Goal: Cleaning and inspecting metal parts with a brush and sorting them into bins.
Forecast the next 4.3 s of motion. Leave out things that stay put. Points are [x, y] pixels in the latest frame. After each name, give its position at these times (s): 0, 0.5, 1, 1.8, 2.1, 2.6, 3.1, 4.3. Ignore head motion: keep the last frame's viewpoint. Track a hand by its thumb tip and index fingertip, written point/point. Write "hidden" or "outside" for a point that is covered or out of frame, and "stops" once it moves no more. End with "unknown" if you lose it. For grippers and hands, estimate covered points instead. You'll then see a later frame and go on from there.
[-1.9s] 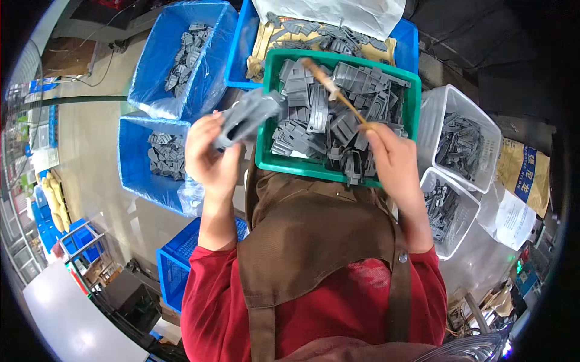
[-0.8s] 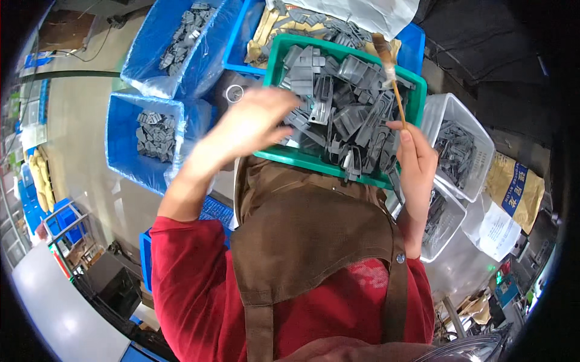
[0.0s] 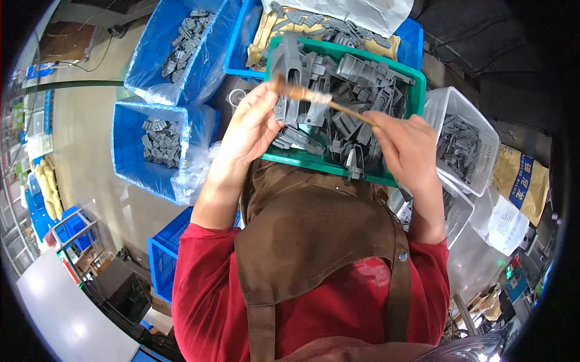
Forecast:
wooden-handled brush: [324, 100] [335, 90] [330, 79] [388, 97] [388, 102] [347, 87] [339, 113] [434, 33]
green plastic tray of parts: [344, 109] [344, 109] [344, 109] [344, 109] [344, 109] [344, 109] [344, 109] [372, 113]
large gray slotted part: [287, 80] [281, 93] [272, 91] hidden hidden hidden hidden hidden
large gray slotted part: hidden hidden hidden hidden [295, 104] [278, 117] [273, 117] hidden
left hand: [266, 90]/[287, 81] [261, 105]/[286, 102] [261, 104]/[282, 93] [322, 131]/[313, 101] [273, 101]/[277, 98] [252, 113]/[262, 113] [256, 103]/[268, 111] [176, 76]/[175, 72]
right hand: [379, 130]/[373, 116] [389, 117]/[383, 104] [382, 112]/[372, 102] [416, 133]/[408, 123] [415, 140]/[408, 133] [384, 128]/[376, 120] [381, 141]/[372, 132] [439, 65]/[438, 74]

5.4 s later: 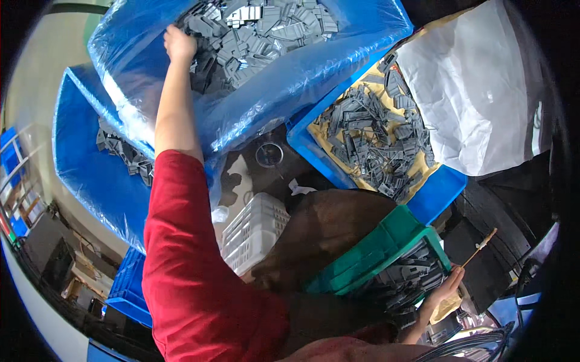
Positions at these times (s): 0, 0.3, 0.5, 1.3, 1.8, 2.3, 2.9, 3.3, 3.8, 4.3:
wooden-handled brush: [480, 246] [477, 240] [478, 243] [480, 242] [481, 240] [471, 241] [465, 246] [466, 245] [466, 314] [375, 333]
green plastic tray of parts: [390, 264] [390, 259] [392, 263] [391, 262] [393, 259] [379, 259] [366, 254] [371, 234] [396, 291] [396, 291]
gray molded part: hidden hidden hidden [253, 9] [250, 11] outside hidden hidden hidden hidden
gray molded part: hidden hidden hidden hidden hidden hidden [373, 232] [386, 227] [367, 278] [361, 289]
left hand: [185, 30]/[174, 24] outside outside [243, 12]/[246, 1] outside outside [217, 260]/[212, 240] [386, 281]/[405, 283] [377, 325]/[386, 349] [381, 336]/outside
right hand: [459, 267]/[452, 266] [459, 263]/[451, 260] [459, 267]/[451, 266] [460, 265]/[453, 262] [461, 262]/[454, 257] [450, 262]/[448, 256] [445, 266]/[440, 260] [449, 258]/[446, 251] [440, 323]/[438, 316] [379, 341]/[378, 337]

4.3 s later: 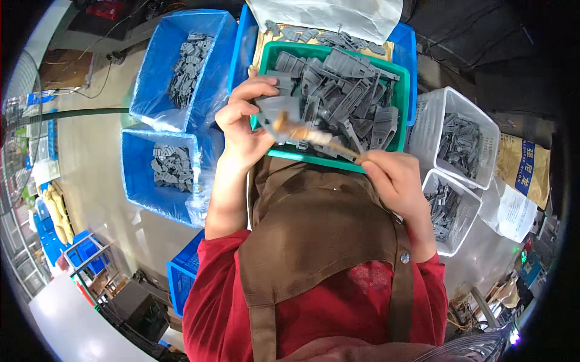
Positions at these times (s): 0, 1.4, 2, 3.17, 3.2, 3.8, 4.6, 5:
wooden-handled brush: [319, 138] [370, 98] [333, 93] [361, 94] [361, 96] [329, 135] [345, 122] [357, 131]
large gray slotted part: [289, 63] hidden [280, 93] [301, 85] [300, 89] [300, 81] [284, 135] [257, 109]
left hand: [294, 118]/[250, 109] [286, 71]/[299, 53] [276, 119]/[262, 81] [276, 93]/[306, 81] [276, 94]/[308, 83] [299, 106]/[293, 80] [283, 151]/[279, 120] [254, 124]/[247, 98]
right hand: [368, 164]/[366, 163] [397, 134]/[389, 136] [367, 134]/[364, 134] [385, 147]/[380, 142] [386, 147]/[382, 142] [374, 168]/[375, 163] [383, 152]/[377, 147] [389, 152]/[383, 146]

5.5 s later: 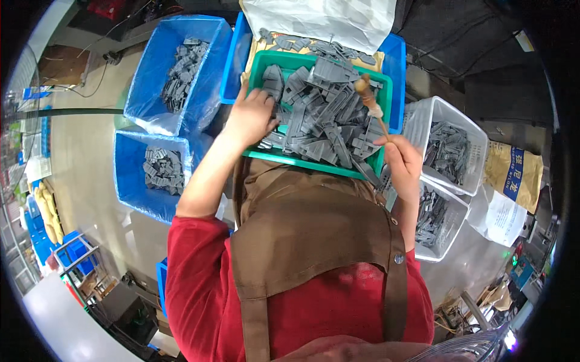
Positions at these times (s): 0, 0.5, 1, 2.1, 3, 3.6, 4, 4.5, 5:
wooden-handled brush: [374, 110] [351, 109] [309, 133] [304, 127] [329, 112] [358, 102] [362, 111] [308, 126] [306, 131]
large gray slotted part: hidden [254, 119] [254, 124] [246, 116] [217, 129] hidden hidden hidden hidden
left hand: [276, 115]/[276, 98] [244, 126]/[231, 104] [251, 123]/[236, 115] [245, 118]/[219, 116] [217, 120]/[197, 117] [249, 124]/[248, 109] [280, 132]/[273, 112] [278, 129]/[245, 111] [278, 130]/[247, 119]
right hand: [389, 143]/[380, 141] [374, 139]/[366, 141] [342, 156]/[340, 153] [342, 156]/[336, 156] [354, 148]/[347, 150] [378, 137]/[372, 139] [380, 146]/[373, 148] [347, 151]/[343, 150] [347, 153]/[347, 150]

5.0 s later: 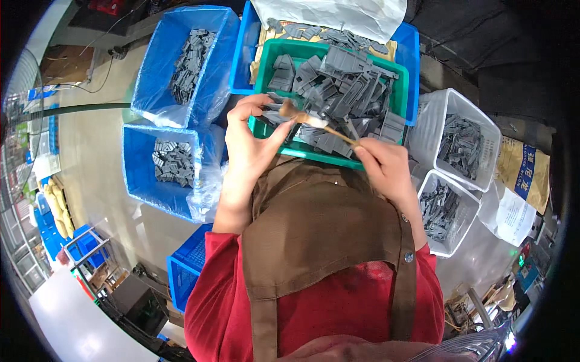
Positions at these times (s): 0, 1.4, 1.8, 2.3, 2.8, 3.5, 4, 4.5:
wooden-handled brush: [319, 123] [352, 67] [329, 53] [347, 90] [309, 146] [402, 84] [401, 95] [374, 95]
small gray slotted part: [278, 110] [297, 128] [321, 126] [264, 123] [255, 123] hidden hidden hidden
small gray slotted part: [283, 73] [283, 73] [283, 73] [283, 73] [283, 73] [283, 73] [288, 71] [282, 125]
left hand: [290, 122]/[257, 111] [299, 144]/[270, 111] [313, 149]/[295, 99] [266, 133]/[266, 112] [255, 132]/[259, 111] [171, 142]/[158, 119] [289, 88]/[287, 76] [282, 123]/[263, 117]
right hand: [362, 146]/[362, 143] [355, 135]/[350, 111] [319, 140]/[314, 107] [377, 128]/[362, 124] [359, 159]/[354, 150] [414, 124]/[405, 121] [413, 133]/[403, 130] [396, 130]/[385, 127]

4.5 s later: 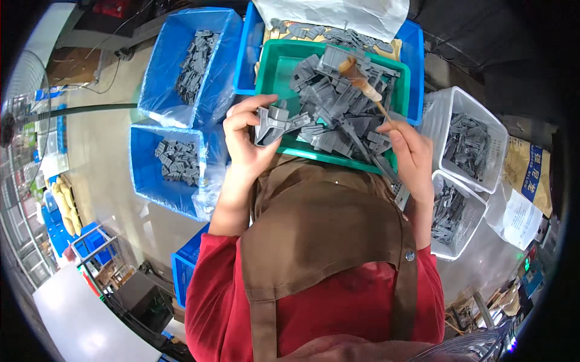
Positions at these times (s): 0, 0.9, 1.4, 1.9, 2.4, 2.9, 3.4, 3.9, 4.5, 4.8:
wooden-handled brush: [372, 93] [339, 128] [330, 123] [311, 120] [307, 112] [398, 82] [396, 95] [357, 59] [337, 107] [308, 150]
small gray slotted part: [273, 125] [256, 124] [252, 118] [245, 116] [241, 127] hidden hidden hidden hidden hidden
large gray slotted part: hidden hidden hidden hidden hidden hidden [320, 139] [327, 139] [278, 110] [263, 105]
left hand: [281, 123]/[260, 118] [265, 125]/[241, 118] [248, 121]/[246, 114] [253, 117]/[241, 111] [258, 139]/[249, 120] [167, 148]/[153, 131] [317, 145]/[308, 134] [287, 145]/[287, 108] [257, 96]/[271, 77] [241, 96]/[268, 92]
right hand: [395, 128]/[384, 126] [382, 149]/[376, 140] [376, 140]/[372, 129] [362, 144]/[357, 135] [357, 133]/[352, 126] [414, 123]/[405, 123] [413, 134]/[404, 133] [350, 149]/[338, 119] [382, 124]/[370, 111] [361, 152]/[351, 142]

